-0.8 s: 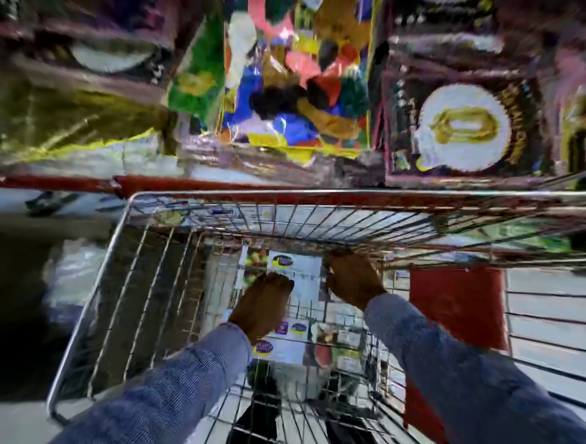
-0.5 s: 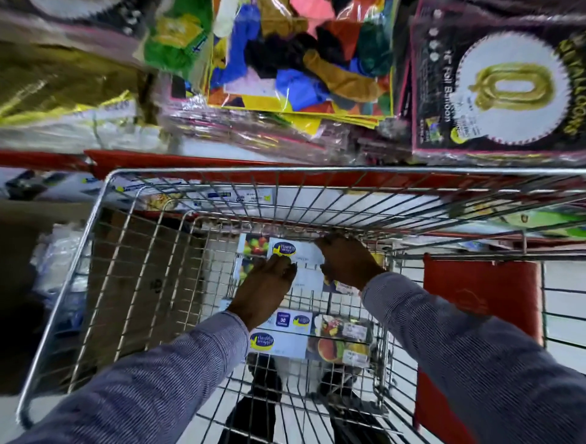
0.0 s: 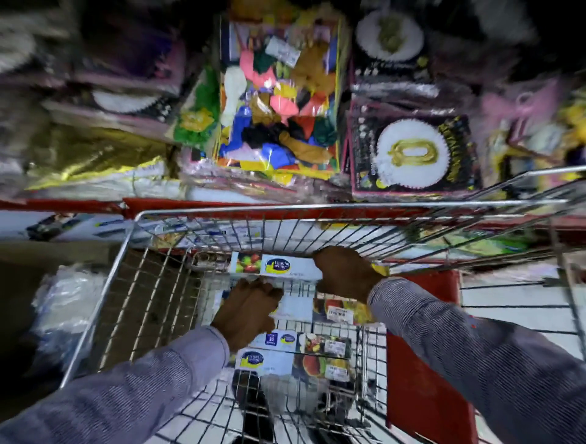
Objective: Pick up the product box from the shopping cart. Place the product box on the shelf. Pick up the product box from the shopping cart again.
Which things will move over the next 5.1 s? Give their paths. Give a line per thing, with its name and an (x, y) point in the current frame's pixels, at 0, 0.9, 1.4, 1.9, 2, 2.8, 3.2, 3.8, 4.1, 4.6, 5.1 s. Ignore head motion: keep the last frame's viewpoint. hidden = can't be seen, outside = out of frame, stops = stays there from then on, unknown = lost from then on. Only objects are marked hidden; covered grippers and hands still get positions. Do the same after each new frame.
light blue cling film box: (309, 268) hidden outside outside outside outside outside outside hidden hidden hidden
light blue cling film box: (295, 307) hidden hidden outside outside outside outside outside stops
light blue cling film box: (286, 341) (286, 341) (286, 341) (286, 341) (286, 341) (286, 341) (286, 341) (286, 341) (286, 341) (283, 339) (293, 325)

